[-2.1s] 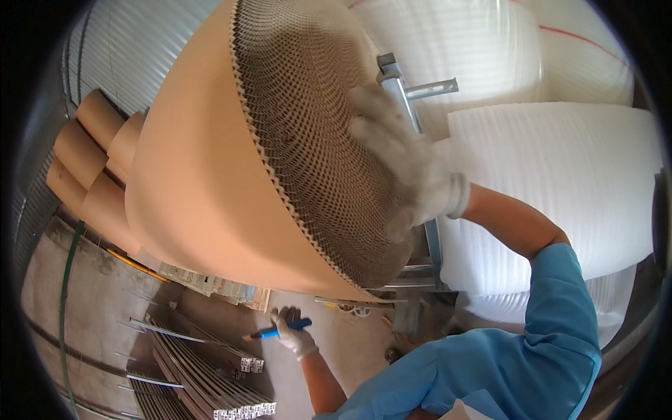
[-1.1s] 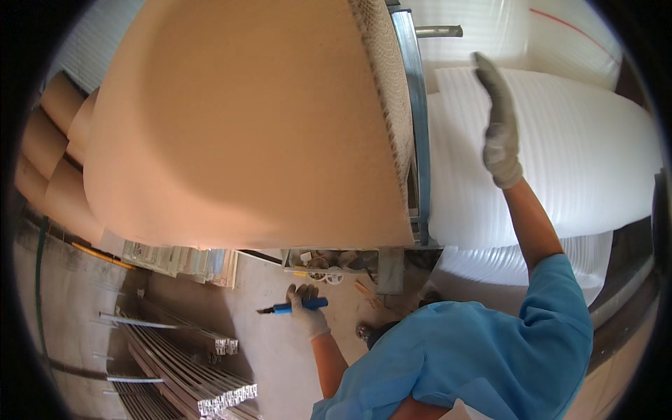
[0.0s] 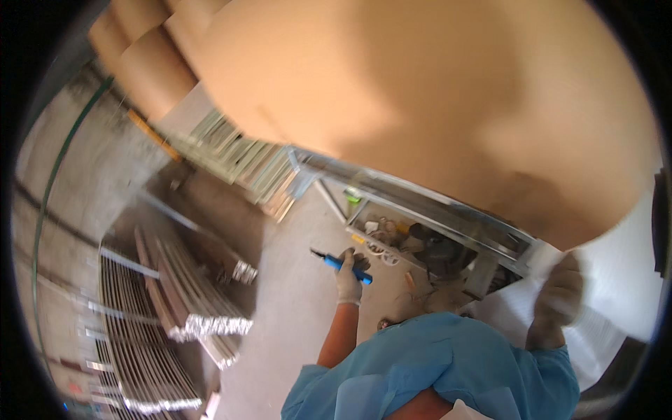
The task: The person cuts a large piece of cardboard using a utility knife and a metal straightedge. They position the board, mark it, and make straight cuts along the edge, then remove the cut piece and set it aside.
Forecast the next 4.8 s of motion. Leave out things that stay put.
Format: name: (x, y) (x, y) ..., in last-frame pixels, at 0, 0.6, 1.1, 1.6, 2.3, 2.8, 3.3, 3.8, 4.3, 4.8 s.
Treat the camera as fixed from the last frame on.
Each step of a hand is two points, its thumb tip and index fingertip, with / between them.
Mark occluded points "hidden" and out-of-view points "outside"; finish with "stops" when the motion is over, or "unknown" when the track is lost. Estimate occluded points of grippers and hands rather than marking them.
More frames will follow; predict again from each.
blue utility knife: (343, 268) (302, 304) (261, 192) (271, 141) (258, 177) (261, 211) (241, 186) (201, 189) (204, 253) (184, 295)
long brown rolled cardboard sheet: (430, 105) (375, 134) (368, 116) (322, 104) (321, 120) (311, 147) (284, 172) (239, 211) (214, 296) (200, 373)
left hand: (348, 253)/(353, 250) (300, 290)/(308, 286) (259, 180)/(259, 174) (271, 140)/(279, 141) (255, 174)/(265, 173) (259, 210)/(269, 209) (245, 190)/(251, 188) (204, 182)/(212, 176) (210, 251)/(214, 250) (190, 294)/(195, 293)
right hand: (536, 266)/(543, 233) (440, 203)/(428, 173) (454, 185)/(459, 170) (537, 250)/(540, 221) (537, 307)/(546, 281) (502, 346)/(513, 318) (491, 330)/(522, 315) (417, 321)/(423, 305) (361, 405)/(377, 386) outside

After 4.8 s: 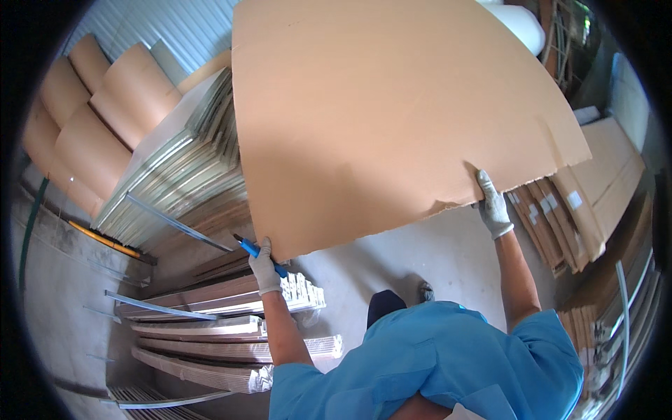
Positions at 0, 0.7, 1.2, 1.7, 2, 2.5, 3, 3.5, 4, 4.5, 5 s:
blue utility knife: (257, 253) (257, 299) (262, 377) outside outside hidden hidden hidden hidden hidden hidden
long brown rolled cardboard sheet: (388, 121) (412, 154) (456, 272) (501, 320) (540, 365) hidden hidden hidden hidden hidden hidden
left hand: (266, 237)/(269, 238) (267, 284)/(270, 292) (272, 364)/(274, 366) outside outside outside unknown
right hand: (483, 172)/(474, 173) (523, 213)/(515, 218) (525, 320)/(512, 317) (532, 401)/(521, 390) outside/(538, 416) unknown

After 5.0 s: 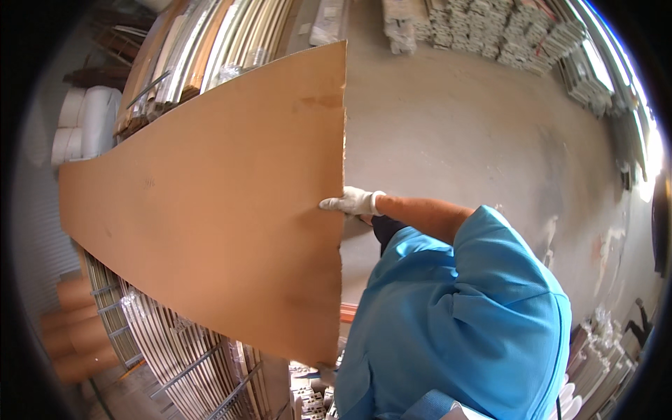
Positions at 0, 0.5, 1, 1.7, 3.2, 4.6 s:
blue utility knife: (318, 375) (361, 386) (397, 377) (456, 384) (448, 297) (463, 233)
long brown rolled cardboard sheet: (226, 205) (277, 205) (321, 166) (405, 224) (417, 224) (419, 218)
left hand: (309, 362)/(313, 363) (346, 374)/(358, 375) (380, 368)/(389, 368) (452, 373)/(451, 372) (450, 297)/(444, 301) (465, 234)/(458, 230)
right hand: (322, 203)/(321, 202) (375, 196)/(373, 201) (417, 167)/(412, 175) (505, 226)/(496, 227) (472, 217)/(472, 218) (517, 219)/(516, 218)

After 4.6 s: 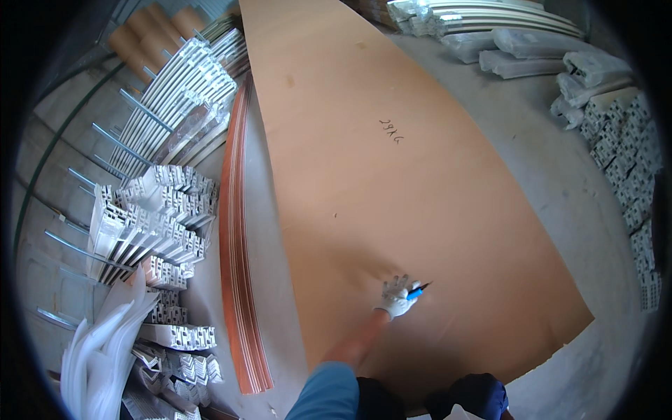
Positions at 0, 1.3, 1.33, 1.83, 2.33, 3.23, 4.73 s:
blue utility knife: (415, 293) outside outside hidden hidden hidden outside
long brown rolled cardboard sheet: (399, 199) outside outside hidden hidden hidden (433, 392)
left hand: (416, 297)/(416, 282) outside outside unknown
right hand: (486, 375)/(485, 374) (630, 185)/(613, 272) unknown

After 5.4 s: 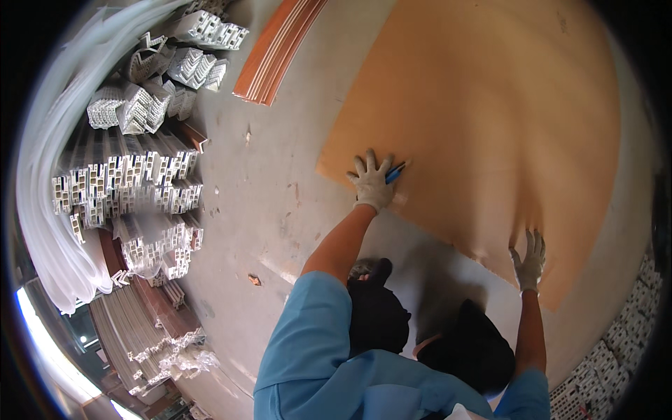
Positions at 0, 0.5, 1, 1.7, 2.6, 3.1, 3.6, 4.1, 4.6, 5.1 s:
blue utility knife: (393, 175) (382, 142) (347, 195) (365, 138) (360, 148) (358, 140) (358, 137) (358, 143) (361, 144) (363, 139)
long brown rolled cardboard sheet: (488, 136) (486, 136) (487, 131) (490, 106) (499, 87) (483, 78) (469, 75) (470, 88) (485, 105) (487, 95)
left hand: (395, 176)/(390, 155) (385, 146)/(379, 135) (347, 173)/(351, 175) (369, 121)/(367, 125) (367, 132)/(363, 131) (371, 124)/(369, 128) (371, 127)/(367, 133) (371, 128)/(367, 135) (373, 126)/(369, 132) (372, 123)/(371, 128)
right hand: (514, 250)/(531, 229) (521, 244)/(535, 233) (532, 274)/(526, 267) (539, 237)/(535, 232) (499, 147)/(512, 121) (488, 83)/(504, 71) (489, 83)/(502, 66) (502, 74)/(510, 59) (526, 230)/(520, 230) (542, 245)/(536, 245)

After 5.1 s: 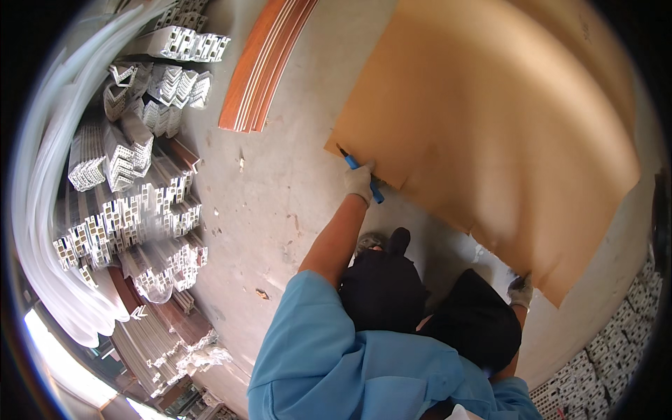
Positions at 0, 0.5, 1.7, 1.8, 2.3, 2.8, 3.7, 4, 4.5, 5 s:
blue utility knife: (361, 175) (362, 151) (397, 176) (396, 184) (426, 156) (421, 154) (393, 150) (382, 145) (398, 128) hidden
long brown rolled cardboard sheet: (494, 126) (501, 123) (535, 120) (533, 117) (523, 111) (503, 113) (479, 114) (479, 99) (520, 70) hidden
left hand: (371, 159)/(369, 162) (380, 153)/(371, 161) (413, 178)/(404, 170) (410, 186)/(401, 177) (420, 160)/(437, 142) (415, 155)/(432, 139) (396, 147)/(410, 138) (388, 140)/(400, 130) (407, 133)/(419, 120) unknown
right hand: (530, 271)/(525, 269) (536, 260)/(532, 257) (551, 253)/(549, 254) (552, 253)/(550, 254) (554, 255)/(546, 266) (508, 292)/(525, 284) (528, 153)/(536, 141) (474, 86)/(481, 75) (586, 148)/(585, 137) unknown

